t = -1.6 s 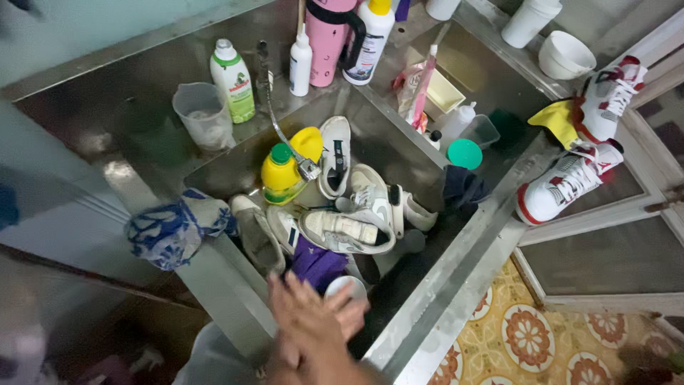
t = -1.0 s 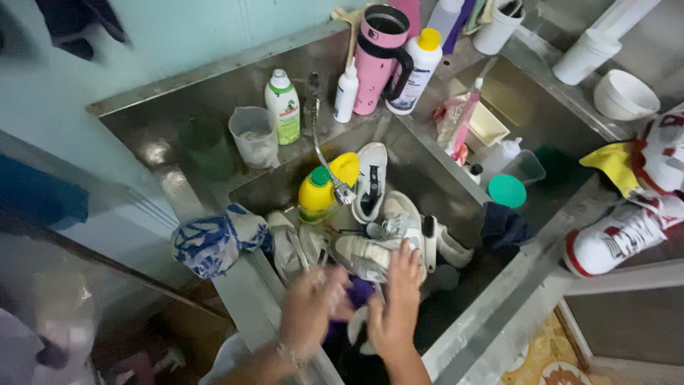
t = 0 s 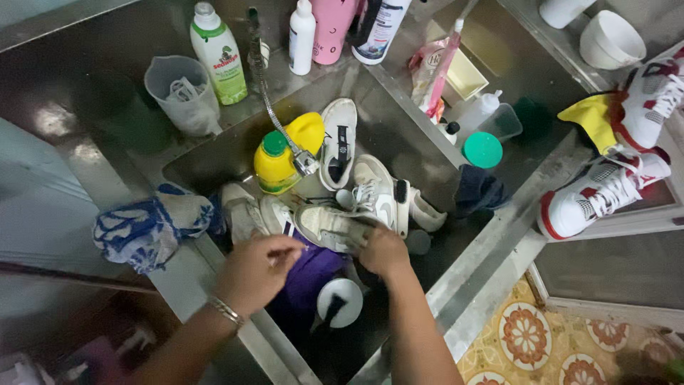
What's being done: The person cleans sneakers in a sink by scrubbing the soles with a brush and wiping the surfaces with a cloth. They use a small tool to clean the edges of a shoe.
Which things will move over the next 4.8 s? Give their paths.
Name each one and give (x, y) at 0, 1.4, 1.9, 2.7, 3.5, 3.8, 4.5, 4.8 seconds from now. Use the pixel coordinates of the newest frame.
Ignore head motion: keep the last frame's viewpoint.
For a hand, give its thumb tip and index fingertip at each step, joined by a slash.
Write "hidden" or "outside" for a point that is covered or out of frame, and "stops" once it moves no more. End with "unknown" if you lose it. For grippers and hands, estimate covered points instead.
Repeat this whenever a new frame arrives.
white sneaker with grey swoosh: (337, 229) (235, 250) (226, 232) (227, 216) (260, 220) (259, 215) (273, 226) (298, 247)
white scrub brush: hidden hidden hidden hidden (319, 208) (360, 213) (340, 299) (381, 290)
white sneaker with navy stripes: (278, 217) (278, 217) (292, 217) (376, 175) (367, 189) stops
left hand: (296, 252)/(300, 249) (277, 325)/(228, 272) (265, 306)/(212, 260) (271, 295)/(219, 247) (275, 304)/(232, 242) (271, 299)/(228, 240) (279, 312)/(237, 252) (293, 337)/(252, 271)
right hand: (353, 252)/(367, 236) (366, 234)/(374, 230) (319, 227)/(316, 223) (392, 176)/(411, 166) (318, 213)/(322, 214) (367, 217)/(364, 214) (351, 308)/(358, 300) (368, 324)/(375, 309)

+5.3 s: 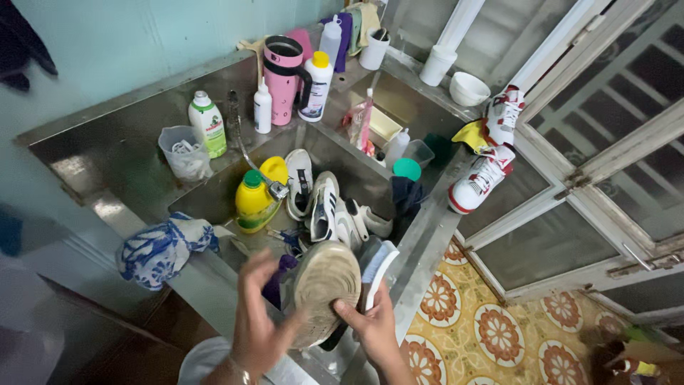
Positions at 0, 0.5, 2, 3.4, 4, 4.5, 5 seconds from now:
white sneaker with grey swoosh: (323, 289) (311, 290) (328, 277) (339, 276) (324, 277) (316, 276) (315, 278)
white scrub brush: (377, 274) (360, 276) (322, 295) (335, 292) (327, 289) (316, 296) (324, 288)
left hand: (311, 307)/(273, 260) (321, 268)/(324, 254) (309, 251)/(329, 256) (325, 260)/(339, 261) (309, 254)/(322, 257) (296, 252)/(321, 255) (318, 260)/(311, 258)
right hand: (337, 302)/(354, 269) (362, 300)/(372, 267) (331, 319)/(331, 303) (350, 310)/(349, 299) (334, 316)/(336, 301) (329, 319)/(331, 301) (332, 311)/(332, 320)

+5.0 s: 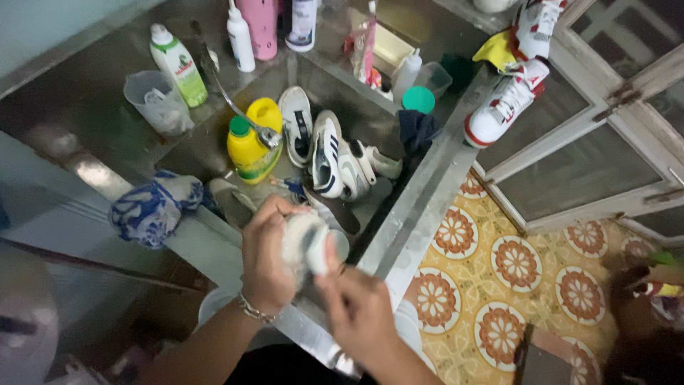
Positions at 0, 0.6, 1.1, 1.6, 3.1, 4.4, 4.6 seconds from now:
white sneaker with grey swoosh: (301, 244) (300, 237) (299, 242) (297, 244) (303, 248) (297, 262) (294, 260)
white scrub brush: (317, 249) (307, 260) (317, 259) (315, 278) (322, 245) (331, 254) (326, 255)
left hand: (302, 224)/(296, 222) (275, 212)/(297, 209) (274, 214)/(307, 213) (268, 212)/(300, 212) (279, 218)/(314, 220) (294, 235)/(302, 231) (289, 237)/(301, 230)
right hand: (327, 273)/(329, 281) (316, 290)/(319, 271) (321, 287)/(326, 254) (313, 291)/(317, 259) (327, 274)/(327, 249) (329, 268)/(335, 239) (326, 276)/(331, 243)

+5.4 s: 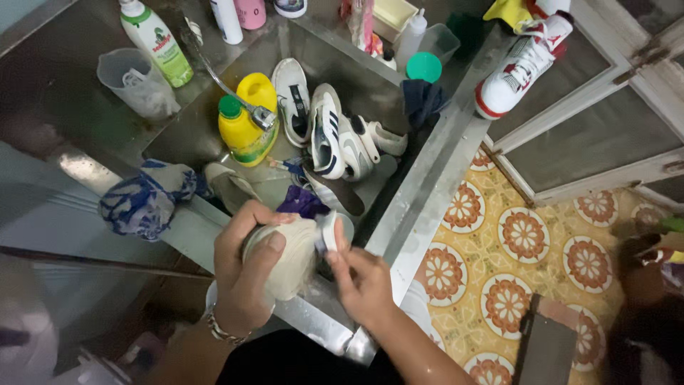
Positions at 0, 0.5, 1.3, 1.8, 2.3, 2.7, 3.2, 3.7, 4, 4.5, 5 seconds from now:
white sneaker with grey swoosh: (286, 257) (270, 259) (256, 264) (243, 283) (226, 301) (242, 317) (272, 318) (276, 314) stops
white scrub brush: (328, 233) (310, 244) (319, 242) (305, 262) (317, 235) (325, 218) (342, 257) (333, 267) (338, 263) (318, 291) (310, 303)
left hand: (276, 237)/(284, 227) (273, 249)/(267, 231) (251, 265)/(233, 246) (229, 293)/(203, 279) (184, 338)/(166, 304) (207, 333)/(208, 306) (252, 334)/(239, 302) (257, 333)/(247, 294) (256, 338)/(252, 295) stops
right hand: (326, 252)/(327, 230) (321, 267)/(326, 234) (318, 265)/(316, 245) (313, 280)/(309, 266) (342, 230)/(344, 228) (336, 242)/(334, 217) (348, 282)/(345, 261) (346, 291)/(345, 266) (350, 289)/(346, 271) (339, 306)/(335, 275) (337, 319)/(331, 298)

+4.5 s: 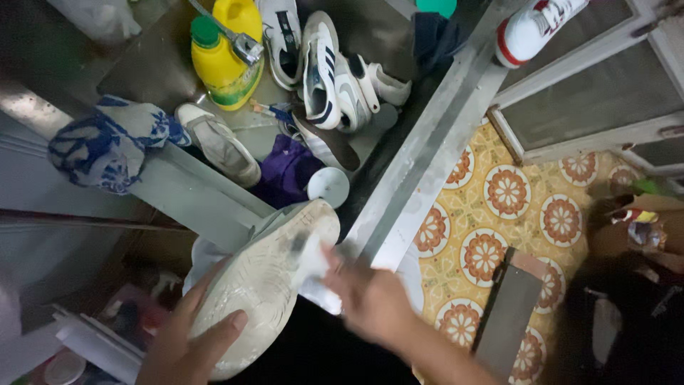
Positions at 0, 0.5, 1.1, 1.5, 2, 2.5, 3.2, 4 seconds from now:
white scrub brush: (310, 259) (302, 272) (325, 256) (334, 244) (342, 210) (330, 204) (315, 217) (315, 217)
left hand: (239, 315)/(236, 264) (242, 316)/(238, 265) (242, 310)/(237, 267) (248, 321)/(242, 266) (250, 323)/(243, 277) (251, 325)/(243, 268) (247, 321)/(241, 271) (252, 326)/(244, 268)
right hand: (333, 275)/(329, 242) (331, 288)/(325, 266) (348, 281)/(343, 267) (345, 283)/(336, 275) (338, 247)/(341, 212) (339, 236)/(336, 218) (327, 258)/(320, 252) (322, 265)/(317, 256)

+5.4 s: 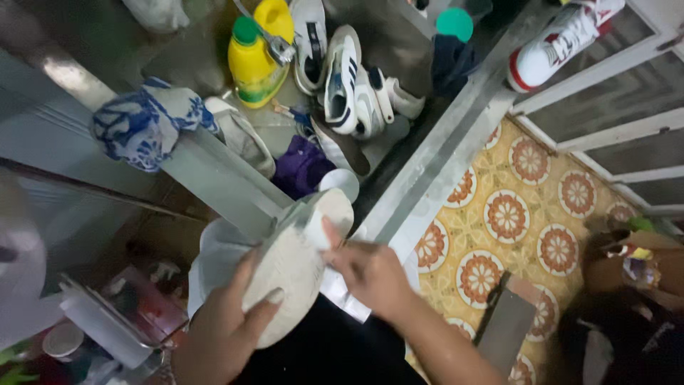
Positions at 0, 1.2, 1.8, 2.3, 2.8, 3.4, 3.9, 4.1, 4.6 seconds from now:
white sneaker with grey swoosh: (296, 265) (278, 229) (290, 212) (316, 201) stops
white scrub brush: (317, 230) hidden (352, 176) (327, 235) (346, 208) (325, 238) (355, 208) (353, 212) (323, 249)
left hand: (276, 298)/(264, 245) (216, 293)/(240, 247) (285, 265)/(293, 202) (306, 255)/(323, 186) (303, 260)/(323, 188) stops
right hand: (339, 253)/(333, 246) (357, 190)/(356, 182) (365, 202)/(361, 173) (348, 256)/(345, 223) (357, 236)/(355, 210) (348, 252)/(351, 244) (360, 239)/(359, 225) (361, 245)/(356, 220) (346, 269)/(342, 250)

